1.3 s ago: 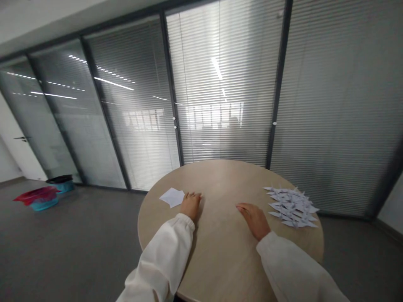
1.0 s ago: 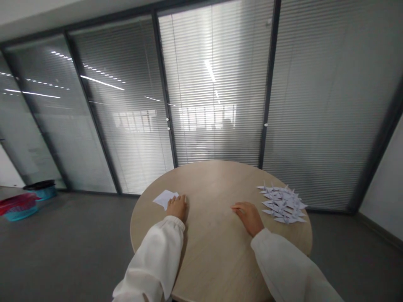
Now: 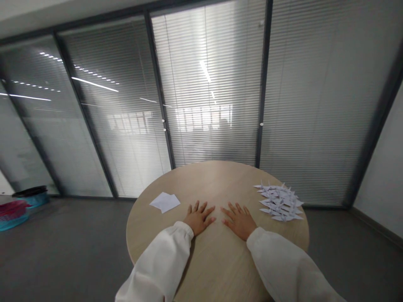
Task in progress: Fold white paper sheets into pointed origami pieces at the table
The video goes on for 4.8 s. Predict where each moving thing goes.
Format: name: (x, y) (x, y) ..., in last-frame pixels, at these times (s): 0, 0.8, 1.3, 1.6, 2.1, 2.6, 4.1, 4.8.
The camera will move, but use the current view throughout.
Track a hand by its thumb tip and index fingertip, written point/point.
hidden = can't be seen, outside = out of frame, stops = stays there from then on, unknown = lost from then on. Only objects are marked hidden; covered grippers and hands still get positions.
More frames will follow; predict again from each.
white square paper sheet with printed text: (164, 202) (164, 202) (164, 202) (164, 202) (164, 202) (164, 202) (167, 198) (184, 191)

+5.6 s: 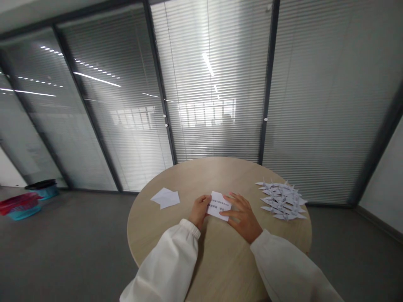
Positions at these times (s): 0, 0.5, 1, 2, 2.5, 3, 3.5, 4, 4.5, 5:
white square paper sheet with printed text: (220, 206) (220, 206) (227, 210) (231, 210) (229, 204) (228, 201) (229, 203) (228, 205) (231, 212) (231, 212)
left hand: (214, 196)/(214, 202) (222, 205)/(220, 203) (228, 211)/(228, 210) (232, 214)/(228, 203) (230, 211)/(224, 213) (227, 207)/(223, 210) (230, 210)/(220, 209) (229, 210)/(223, 203) (232, 214)/(227, 209) (233, 215)/(228, 211)
right hand: (226, 216)/(220, 215) (225, 218)/(221, 217) (230, 209)/(232, 206) (233, 207)/(236, 204) (232, 208)/(237, 199) (232, 207)/(234, 208) (232, 209)/(239, 201) (231, 210)/(232, 206) (232, 207)/(233, 209) (233, 207)/(233, 208)

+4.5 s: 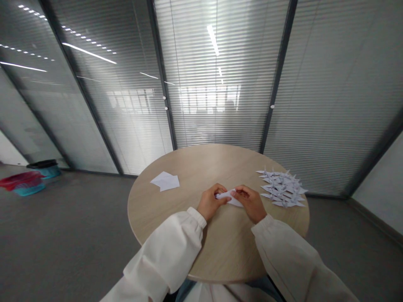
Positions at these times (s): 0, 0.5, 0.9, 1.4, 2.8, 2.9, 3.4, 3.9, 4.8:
left hand: (232, 199)/(227, 194) (232, 200)/(227, 196) (232, 199)/(227, 197) (233, 199)/(227, 196) (226, 187)/(224, 186) (226, 187)/(224, 188) (223, 185)/(223, 188) (219, 181)/(220, 186) (228, 192)/(226, 196)

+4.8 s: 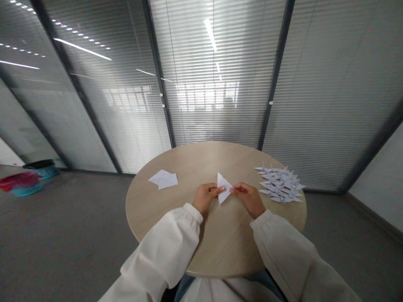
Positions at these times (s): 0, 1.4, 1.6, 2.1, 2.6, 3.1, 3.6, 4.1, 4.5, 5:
left hand: (226, 188)/(224, 192) (230, 193)/(230, 198) (229, 193)/(230, 198) (231, 197)/(231, 200) (230, 196)/(231, 200) (230, 196)/(226, 203) (229, 193)/(228, 191) (224, 191)/(228, 187) (224, 185)/(225, 187) (227, 190)/(226, 182)

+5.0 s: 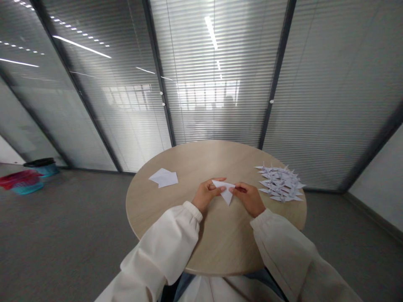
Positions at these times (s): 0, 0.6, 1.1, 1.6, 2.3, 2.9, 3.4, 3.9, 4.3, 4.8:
white square paper sheet with printed text: (225, 190) (226, 192) (225, 192) (227, 194) (226, 194) (226, 192) (226, 191) (226, 189) (227, 186) (229, 180)
left hand: (227, 189)/(226, 180) (227, 188)/(226, 184) (227, 187)/(226, 187) (225, 186)/(224, 180) (219, 179)/(224, 183) (228, 188)/(228, 189) (230, 191)/(230, 195) (233, 196)/(233, 205) (234, 200)/(232, 207) (230, 191)/(228, 197)
right hand: (230, 189)/(231, 191) (230, 190)/(230, 191) (230, 191)/(230, 191) (231, 189)/(229, 192) (231, 188)/(228, 190) (232, 187)/(231, 190) (232, 187)/(232, 191) (233, 185)/(233, 190) (234, 184)/(234, 188) (236, 182)/(236, 187)

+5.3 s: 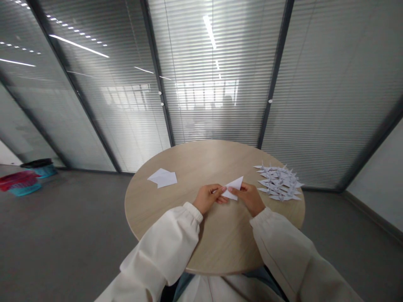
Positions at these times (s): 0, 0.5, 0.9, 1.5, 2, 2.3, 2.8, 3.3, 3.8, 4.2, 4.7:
white square paper sheet with printed text: (233, 188) (236, 191) (236, 192) (235, 193) (229, 196) (235, 193) (244, 185) (233, 192) (230, 182) stops
left hand: (228, 188)/(228, 195) (231, 193)/(232, 199) (231, 192)/(232, 201) (230, 194)/(230, 203) (229, 191)/(229, 195) (229, 192)/(229, 197) (225, 189)/(227, 194) (230, 201)/(232, 185) (227, 192)/(227, 181) (226, 191)/(227, 180) (220, 181)/(221, 177)
right hand: (229, 189)/(228, 188) (230, 188)/(231, 190) (236, 182)/(236, 186) (246, 177)/(241, 177) (232, 186)/(232, 190) (238, 181)/(237, 186) (250, 175)/(249, 180) (237, 181)/(236, 186) (238, 179)/(234, 180) (237, 180)/(235, 178) (235, 184)/(235, 178)

